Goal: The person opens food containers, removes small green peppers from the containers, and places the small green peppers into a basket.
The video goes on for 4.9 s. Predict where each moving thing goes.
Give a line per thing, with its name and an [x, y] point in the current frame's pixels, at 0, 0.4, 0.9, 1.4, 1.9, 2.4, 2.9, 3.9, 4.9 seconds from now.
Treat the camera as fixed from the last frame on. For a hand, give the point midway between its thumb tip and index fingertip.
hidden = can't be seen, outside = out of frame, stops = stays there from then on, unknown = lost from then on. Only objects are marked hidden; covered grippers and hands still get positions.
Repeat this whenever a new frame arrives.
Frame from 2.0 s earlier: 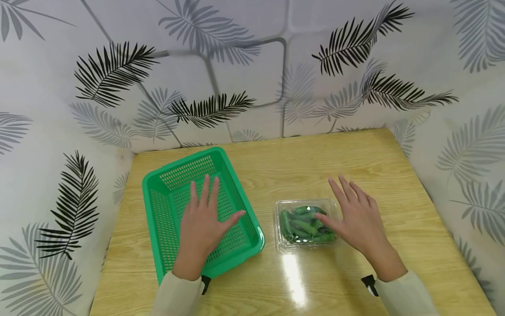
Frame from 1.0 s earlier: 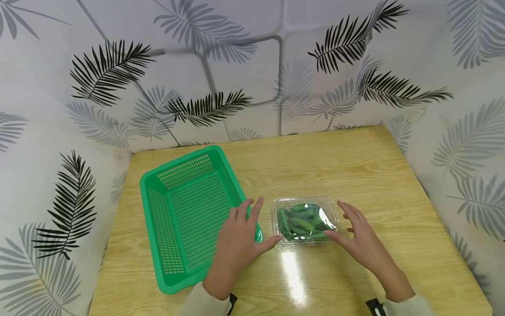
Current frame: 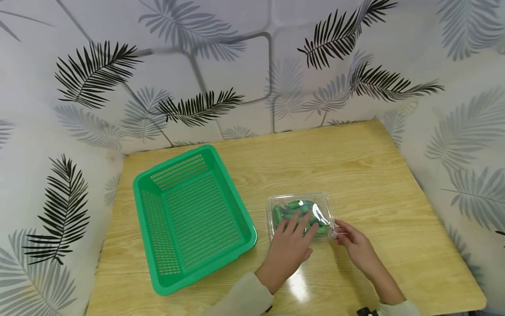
clear plastic clamshell container: [301, 217] [301, 217] [302, 217] [301, 217] [301, 216] [302, 218] [305, 217] [299, 207] [295, 209]
left hand: [311, 231] [312, 227] [312, 227] [312, 225] [313, 220] [310, 207] [308, 194] [295, 161] [286, 167]

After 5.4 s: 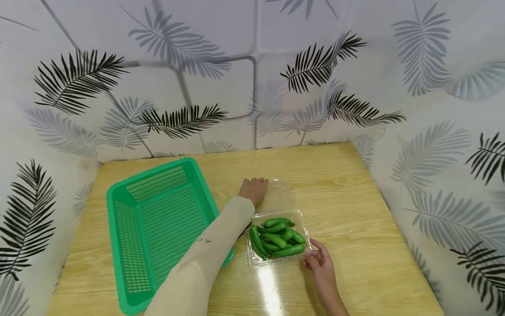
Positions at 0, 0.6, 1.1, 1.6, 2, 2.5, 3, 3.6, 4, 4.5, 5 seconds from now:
small green pepper: [287, 235] [287, 235] [287, 235] [287, 235] [287, 235] [284, 235] [283, 235] [279, 233] [272, 221] [220, 224] [188, 257]
left hand: [267, 183] [259, 182] [229, 201] [187, 222] [152, 228] [116, 248] [123, 250] stops
right hand: [306, 239] [304, 234] [293, 232] [286, 231] [284, 233] [281, 229] [278, 228] [285, 222] [279, 216] [231, 220] [198, 248]

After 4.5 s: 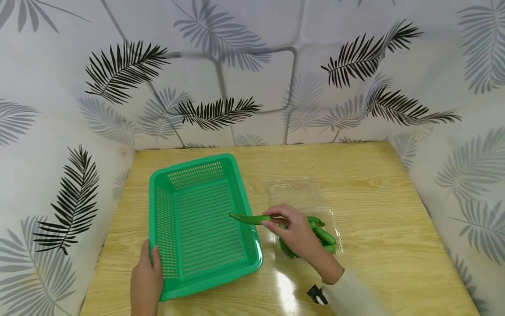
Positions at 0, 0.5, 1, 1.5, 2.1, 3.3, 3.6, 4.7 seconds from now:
small green pepper: [252, 219] [219, 249] [216, 258] [216, 260] [221, 263] stops
right hand: [263, 216] [228, 241] [225, 249] [234, 249] [227, 238] [303, 223] [304, 223] [307, 218]

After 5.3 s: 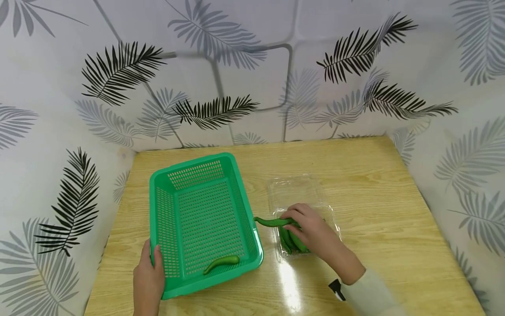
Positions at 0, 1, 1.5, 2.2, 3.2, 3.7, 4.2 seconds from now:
small green pepper: [274, 222] [217, 247] [214, 251] [214, 254] stops
right hand: [280, 219] [228, 238] [225, 240] [228, 242] [235, 224] [269, 218] [291, 229]

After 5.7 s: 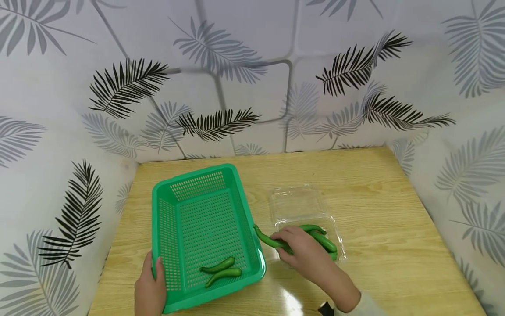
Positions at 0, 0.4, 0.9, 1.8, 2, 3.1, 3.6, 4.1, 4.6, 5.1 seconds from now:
small green pepper: [270, 241] [242, 243] [221, 248] [217, 257] stops
small green pepper: [287, 240] [287, 240] [287, 240] [287, 240] [287, 240] [287, 240] [286, 241] [286, 241] [286, 241] [280, 226]
right hand: [273, 237] [249, 239] [230, 243] [226, 248] [227, 247] [236, 236] [273, 227] [286, 234] [286, 234] [278, 221]

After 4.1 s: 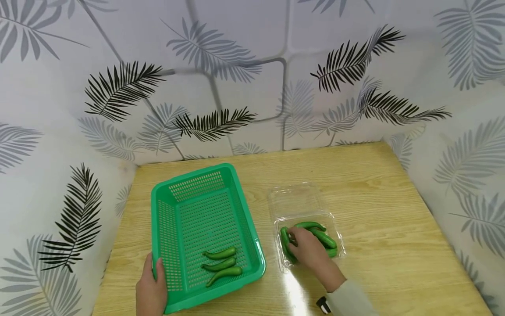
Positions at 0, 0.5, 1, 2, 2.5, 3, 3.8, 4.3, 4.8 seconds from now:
small green pepper: [285, 239] [285, 239] [279, 224] [218, 247] [222, 246] [224, 244] [232, 249] stops
right hand: [285, 232] [286, 232] [277, 219] [222, 240] [229, 243] [227, 238] [267, 219] [295, 225] [295, 231]

